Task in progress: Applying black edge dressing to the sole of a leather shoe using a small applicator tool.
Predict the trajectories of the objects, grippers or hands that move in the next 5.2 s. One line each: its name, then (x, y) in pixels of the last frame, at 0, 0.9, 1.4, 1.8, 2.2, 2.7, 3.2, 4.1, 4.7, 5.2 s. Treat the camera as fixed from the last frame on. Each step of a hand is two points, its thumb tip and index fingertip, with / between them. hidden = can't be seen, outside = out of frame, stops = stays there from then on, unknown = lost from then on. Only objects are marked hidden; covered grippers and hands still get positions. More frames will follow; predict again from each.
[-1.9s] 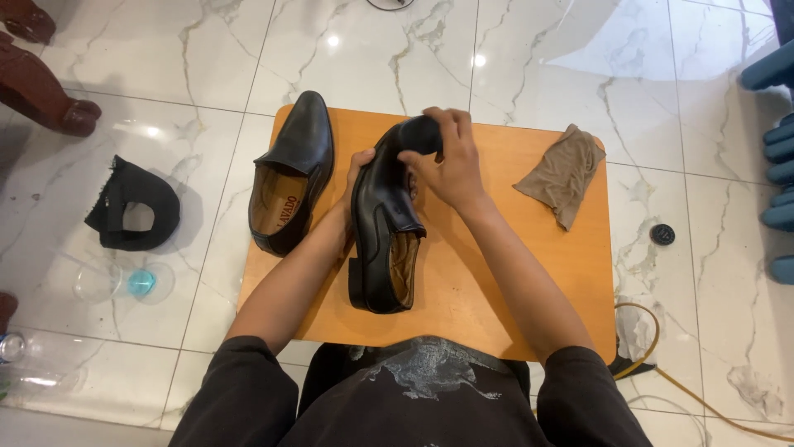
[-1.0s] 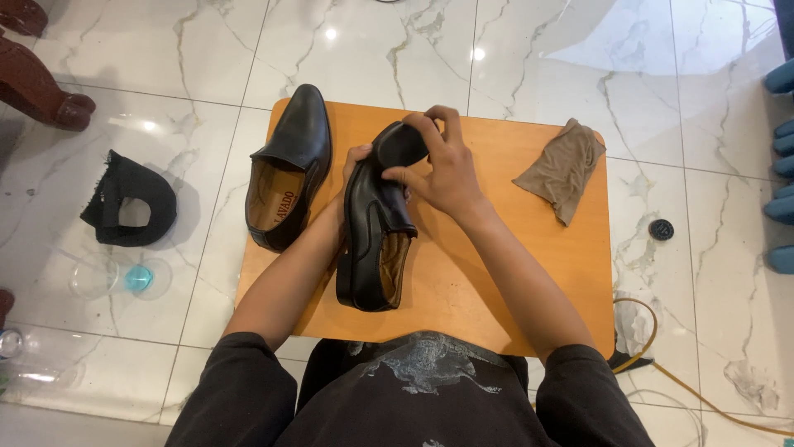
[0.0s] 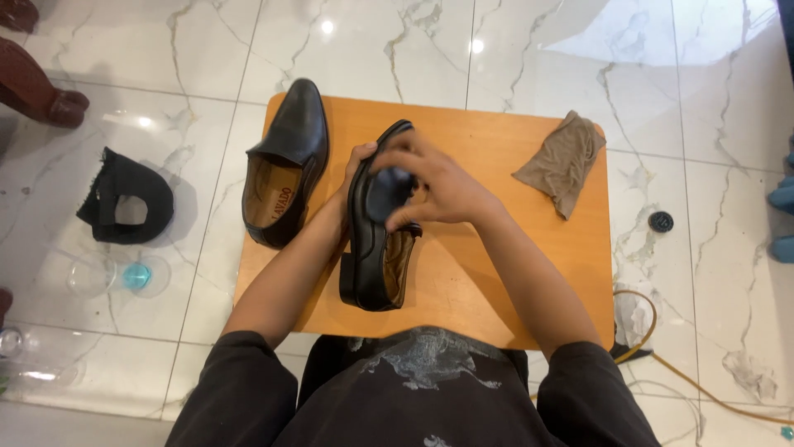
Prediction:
black leather loafer: (375, 226) (380, 209) (387, 213) (389, 210) (395, 210) (405, 209) (403, 210) (401, 213) (399, 215) (403, 210)
black oval sponge applicator: (390, 192) (406, 182) (413, 193) (412, 149) (423, 137) (433, 118) (431, 122) (433, 125) (428, 139) (451, 118)
left hand: (373, 129)/(402, 121) (368, 139)/(394, 129) (376, 133)/(399, 124) (375, 133)/(396, 122) (378, 131)/(405, 128) (393, 149)/(412, 128) (390, 148)/(410, 129) (390, 152)/(410, 131) (390, 152)/(411, 132) (401, 146)/(418, 127)
right hand: (379, 233)/(368, 163) (411, 204)/(398, 161) (419, 214)/(395, 166) (399, 170)/(410, 124) (406, 157)/(426, 110) (429, 131)/(441, 105) (422, 137)/(438, 107) (431, 132)/(433, 113) (425, 150)/(432, 128) (455, 132)/(457, 116)

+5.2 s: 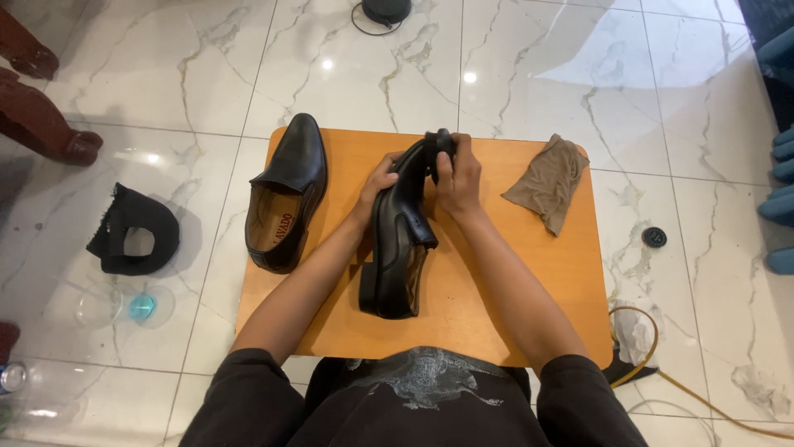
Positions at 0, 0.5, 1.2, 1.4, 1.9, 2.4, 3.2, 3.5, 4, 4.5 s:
black leather loafer: (398, 231) (404, 215) (403, 212) (405, 214) (405, 208) (402, 196) (414, 203) (414, 206) (414, 211) (411, 212)
black oval sponge applicator: (439, 145) (443, 162) (442, 151) (453, 142) (440, 154) (434, 166) (448, 152) (448, 152) (454, 147) (450, 139)
left hand: (394, 172)/(410, 155) (401, 158)/(419, 143) (394, 158)/(412, 156) (395, 171)/(411, 167) (390, 166)/(404, 158) (378, 164)/(391, 152) (414, 174)/(412, 169) (414, 180)/(409, 176) stops
right hand: (443, 158)/(445, 143) (434, 165)/(442, 147) (445, 161)/(445, 154) (461, 147)/(460, 149) (446, 158)/(445, 157) (445, 169)/(435, 161) (460, 151)/(454, 154) (461, 155)/(455, 146) (467, 151)/(454, 146) (467, 147)/(460, 113)

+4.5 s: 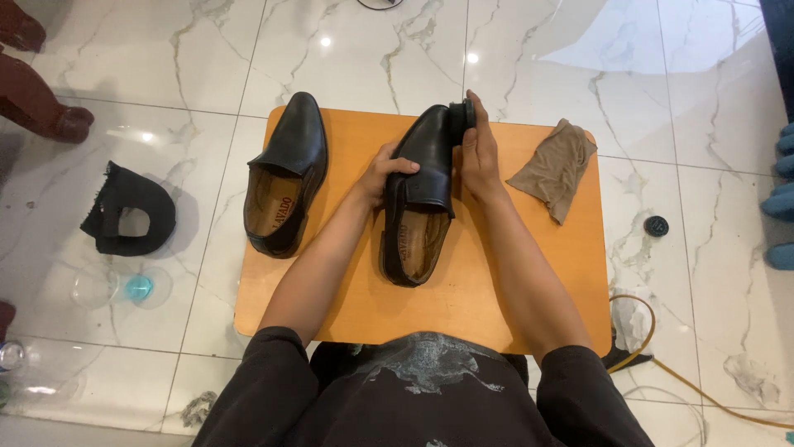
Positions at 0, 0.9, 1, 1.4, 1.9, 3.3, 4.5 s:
black oval sponge applicator: (460, 119) (469, 119) (467, 119) (455, 121) (457, 123) (422, 228) (411, 264)
left hand: (425, 166)/(420, 160) (416, 163)/(430, 142) (413, 161)/(431, 147) (418, 142)/(435, 113) (419, 140)/(431, 107) (422, 133)/(427, 103) (423, 133)/(431, 105)
right hand: (478, 129)/(471, 92) (492, 121)/(475, 91) (487, 119)/(470, 97) (461, 126)/(461, 97) (452, 128)/(460, 102) (400, 238)/(415, 215) (394, 278)/(399, 262)

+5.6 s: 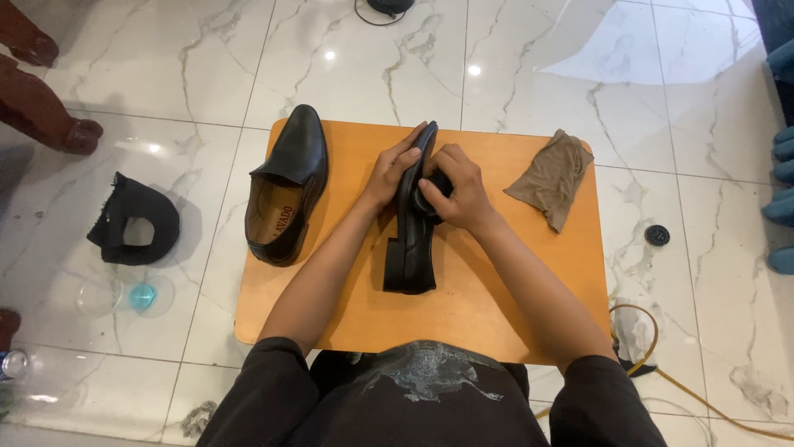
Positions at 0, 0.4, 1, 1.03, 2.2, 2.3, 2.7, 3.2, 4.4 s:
black oval sponge applicator: (432, 192) (447, 179) (446, 182) (446, 182) (446, 159) (453, 148) (440, 168) (449, 149) (446, 143)
left hand: (417, 148)/(426, 119) (417, 147)/(426, 120) (410, 146)/(425, 121) (409, 148)/(422, 122) (402, 149)/(422, 140) (405, 149)/(424, 140) (412, 148)/(428, 129) (413, 149)/(428, 130) (419, 152)/(427, 137)
right hand: (421, 179)/(428, 178) (450, 161)/(452, 165) (451, 159)/(454, 163) (452, 158)/(457, 162) (435, 176)/(452, 142) (452, 164)/(465, 136) (433, 186)/(447, 153) (442, 163)/(457, 141) (446, 160)/(458, 126)

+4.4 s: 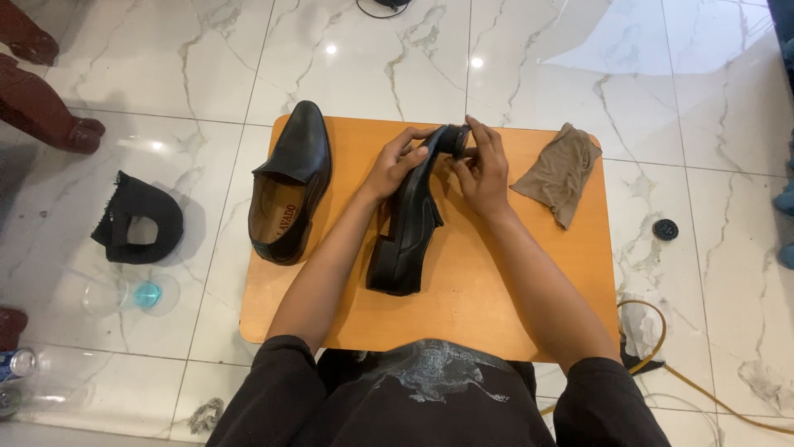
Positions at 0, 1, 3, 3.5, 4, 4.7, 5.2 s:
black oval sponge applicator: (455, 139) (440, 167) (491, 140) (489, 140) (487, 142) (459, 162) (457, 162)
left hand: (427, 148)/(435, 133) (422, 142)/(433, 128) outside unknown
right hand: (456, 156)/(468, 121) (438, 190)/(456, 139) (513, 135)/(496, 151) (514, 135)/(497, 148) (507, 138)/(492, 148) (447, 180)/(475, 167) (452, 175)/(475, 168)

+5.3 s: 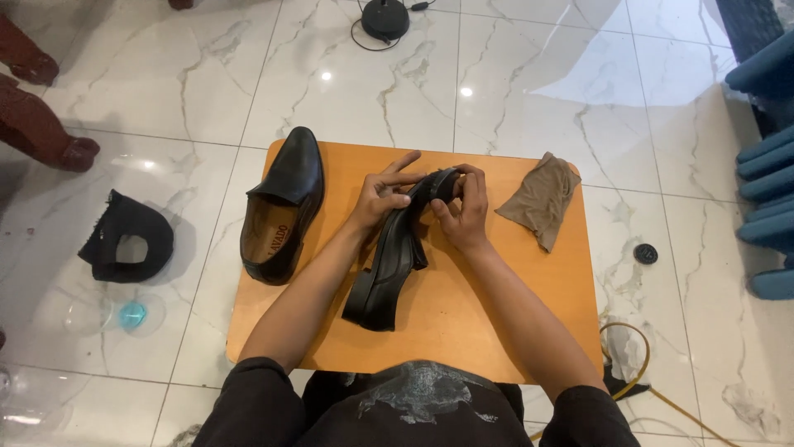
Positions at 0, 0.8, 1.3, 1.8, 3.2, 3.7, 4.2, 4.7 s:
black leather loafer: (392, 253) (409, 255) stops
black oval sponge applicator: (439, 186) (437, 191) (427, 212) (444, 186) (431, 204) (433, 201) (439, 192) (430, 207)
right hand: (435, 201)/(455, 195) (433, 205)/(451, 197) (418, 230)/(443, 210) (429, 206)/(452, 197) (423, 225)/(446, 207) (424, 223)/(446, 204) (431, 214)/(447, 196) (426, 229)/(445, 208)

